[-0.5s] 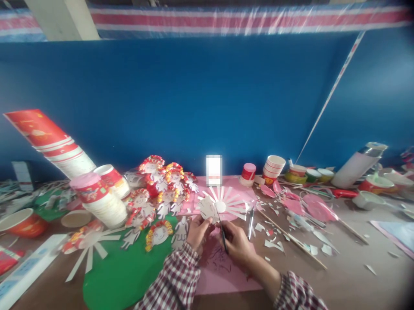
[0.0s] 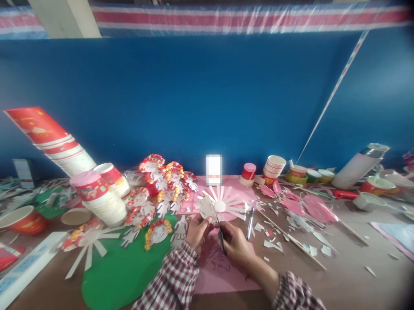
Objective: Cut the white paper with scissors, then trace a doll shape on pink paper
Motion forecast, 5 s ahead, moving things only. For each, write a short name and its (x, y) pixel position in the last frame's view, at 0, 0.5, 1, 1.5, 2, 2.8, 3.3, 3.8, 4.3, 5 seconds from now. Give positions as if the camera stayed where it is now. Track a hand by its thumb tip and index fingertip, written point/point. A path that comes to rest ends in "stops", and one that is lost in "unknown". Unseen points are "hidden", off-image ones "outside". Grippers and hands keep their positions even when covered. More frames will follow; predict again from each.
left hand: (213, 216)/(211, 214) (213, 216)/(212, 212) (211, 215)/(209, 210) (206, 213)/(203, 213) (209, 215)/(206, 213) (211, 216)/(209, 212) stops
right hand: (218, 235)/(217, 235) (218, 234)/(217, 229) (219, 230)/(218, 221) (216, 237)/(214, 227) (215, 240)/(212, 229) stops

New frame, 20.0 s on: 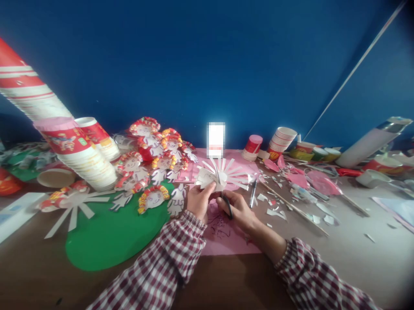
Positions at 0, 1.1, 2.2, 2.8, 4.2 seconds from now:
left hand: (218, 182)/(214, 185) (211, 180)/(205, 183) (215, 183)/(212, 189) stops
right hand: (217, 200)/(212, 201) (219, 198)/(216, 196) (217, 204)/(221, 207) stops

